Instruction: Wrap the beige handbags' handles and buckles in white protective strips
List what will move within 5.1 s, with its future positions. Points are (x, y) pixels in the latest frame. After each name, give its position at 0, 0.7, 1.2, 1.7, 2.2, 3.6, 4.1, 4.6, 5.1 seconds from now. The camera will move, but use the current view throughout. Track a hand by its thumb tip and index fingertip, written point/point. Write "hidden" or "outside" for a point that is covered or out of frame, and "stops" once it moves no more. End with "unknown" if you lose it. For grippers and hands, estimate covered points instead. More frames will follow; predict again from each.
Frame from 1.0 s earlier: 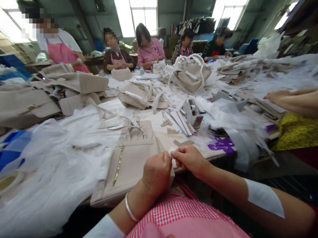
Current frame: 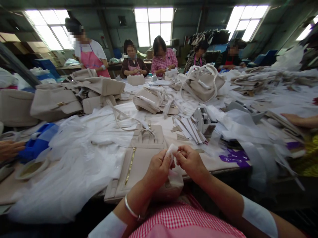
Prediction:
white protective strip: (171, 153) (168, 163) (175, 169) (168, 173) (167, 166) (184, 156) (177, 157) (174, 158) (169, 159)
left hand: (172, 154)/(175, 159) (170, 153)/(174, 151) (173, 156)/(181, 156) (175, 168)/(175, 177) (173, 173)/(180, 175) (171, 168)/(170, 173) (174, 172)/(174, 174) (175, 171)/(175, 163) (171, 166)/(172, 170)
right hand: (174, 152)/(175, 154) (183, 149)/(183, 154) (175, 151)/(177, 157) (179, 160)/(178, 159) (172, 162)/(174, 164) unknown

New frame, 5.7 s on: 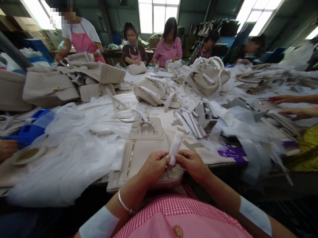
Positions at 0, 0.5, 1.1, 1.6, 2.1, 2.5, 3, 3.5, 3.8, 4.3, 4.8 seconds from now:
beige handbag with gold zipper and straps: (145, 155) (145, 156) (142, 158) (139, 153) (136, 157) (149, 174) (143, 171) (142, 158) (139, 160) (158, 153) (151, 169)
white protective strip: (175, 147) (167, 151) (175, 142) stops
left hand: (173, 156)/(177, 163) (164, 160)/(165, 157) (133, 125)/(141, 119) (126, 109)/(129, 111) (119, 123)/(119, 115) (143, 160)/(142, 170) unknown
right hand: (175, 156)/(175, 162) (173, 152)/(177, 159) (154, 152)/(155, 158) (136, 136)/(138, 142) (138, 104)/(124, 111) (137, 137)/(127, 128) (139, 128)/(139, 126) (126, 166)/(116, 164) (135, 168)/(133, 169) (130, 175)/(127, 177) (131, 139)/(130, 139)

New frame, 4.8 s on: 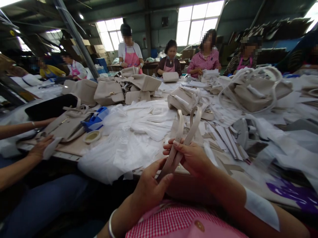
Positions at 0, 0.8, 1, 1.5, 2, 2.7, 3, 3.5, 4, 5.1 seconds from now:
beige handbag with gold zipper and straps: (191, 173) (181, 168) (176, 163) (180, 153) (183, 155) (186, 148) stops
left hand: (170, 175)/(171, 163) (158, 169)/(158, 179) (127, 148)/(124, 147) (132, 154)/(131, 160) (128, 135)/(129, 135) (152, 126)/(151, 125) (153, 127)/(153, 127) (164, 131)/(162, 130) (160, 125)/(157, 128) unknown
right hand: (173, 142)/(171, 141) (162, 148)/(162, 146) (166, 146)/(167, 145) (166, 147)/(166, 147) (166, 148)/(165, 148) (166, 146)/(165, 148) (166, 145)/(164, 147) (169, 143)/(167, 145) stops

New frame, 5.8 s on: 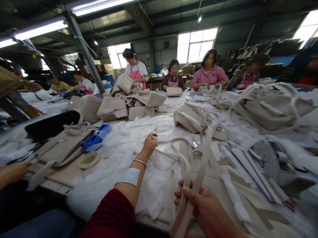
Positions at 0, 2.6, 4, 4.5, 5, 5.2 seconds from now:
beige handbag with gold zipper and straps: (211, 193) (218, 232) hidden (218, 237) outside outside
white protective strip: hidden outside hidden (111, 207) outside (163, 225)
left hand: (157, 139)/(158, 137) outside (96, 163)/(89, 162) (114, 183)/(116, 190) (181, 210)/(188, 215) (172, 202)/(174, 206)
right hand: (183, 185)/(179, 184) (187, 196)/(183, 192) unknown

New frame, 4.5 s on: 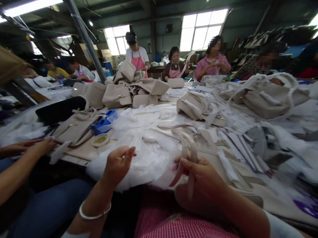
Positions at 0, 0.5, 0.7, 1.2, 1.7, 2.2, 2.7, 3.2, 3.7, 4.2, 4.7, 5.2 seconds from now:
beige handbag with gold zipper and straps: (211, 175) (220, 177) (223, 178) (224, 182) (222, 181) (215, 178) (212, 177) (206, 186) (213, 186) (213, 186) (215, 189) (211, 186)
white protective strip: (130, 165) (180, 182) (171, 175) (175, 175) (171, 176) (171, 177) (168, 181) (161, 181) (166, 174) (165, 184) (162, 182) (162, 183)
left hand: (131, 148)/(133, 155) (186, 164)/(189, 169) (178, 161)/(179, 165) (181, 164)/(178, 159) (173, 165)/(170, 161) (173, 166)/(173, 169) (173, 168)/(175, 181) (162, 162)/(167, 172) (172, 168)/(176, 178) (173, 171)/(176, 169) (169, 168)/(167, 169) (168, 169)/(167, 170)

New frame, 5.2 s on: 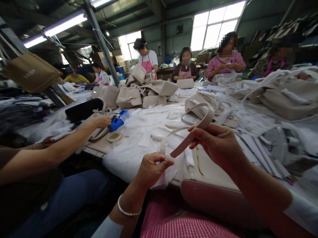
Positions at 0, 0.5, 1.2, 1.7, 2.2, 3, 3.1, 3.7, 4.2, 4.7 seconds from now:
beige handbag with gold zipper and straps: (213, 177) (212, 176) (213, 177) (214, 177) (215, 179) (217, 180) (216, 181) (216, 179) (217, 175) (223, 179)
white protective strip: (168, 173) (167, 174) (169, 175) (173, 178) (168, 185) (173, 180) (173, 178) (175, 175) (181, 169) (184, 168)
left hand: (173, 162)/(172, 163) (174, 162)/(175, 164) (174, 163)/(174, 170) (176, 171)/(176, 178) (171, 168)/(165, 155) (173, 162)/(173, 169) (172, 162)/(172, 171) (174, 157)/(173, 170) (185, 150)/(184, 157) (183, 153)/(190, 155)
right hand: (191, 131)/(189, 131) (177, 148)/(176, 151) (179, 137)/(184, 148) (181, 138)/(173, 150) (190, 126)/(189, 125) (182, 144)/(174, 148) (189, 130)/(184, 135) (189, 132)/(183, 140) (186, 144)/(181, 148) (193, 136)/(190, 136)

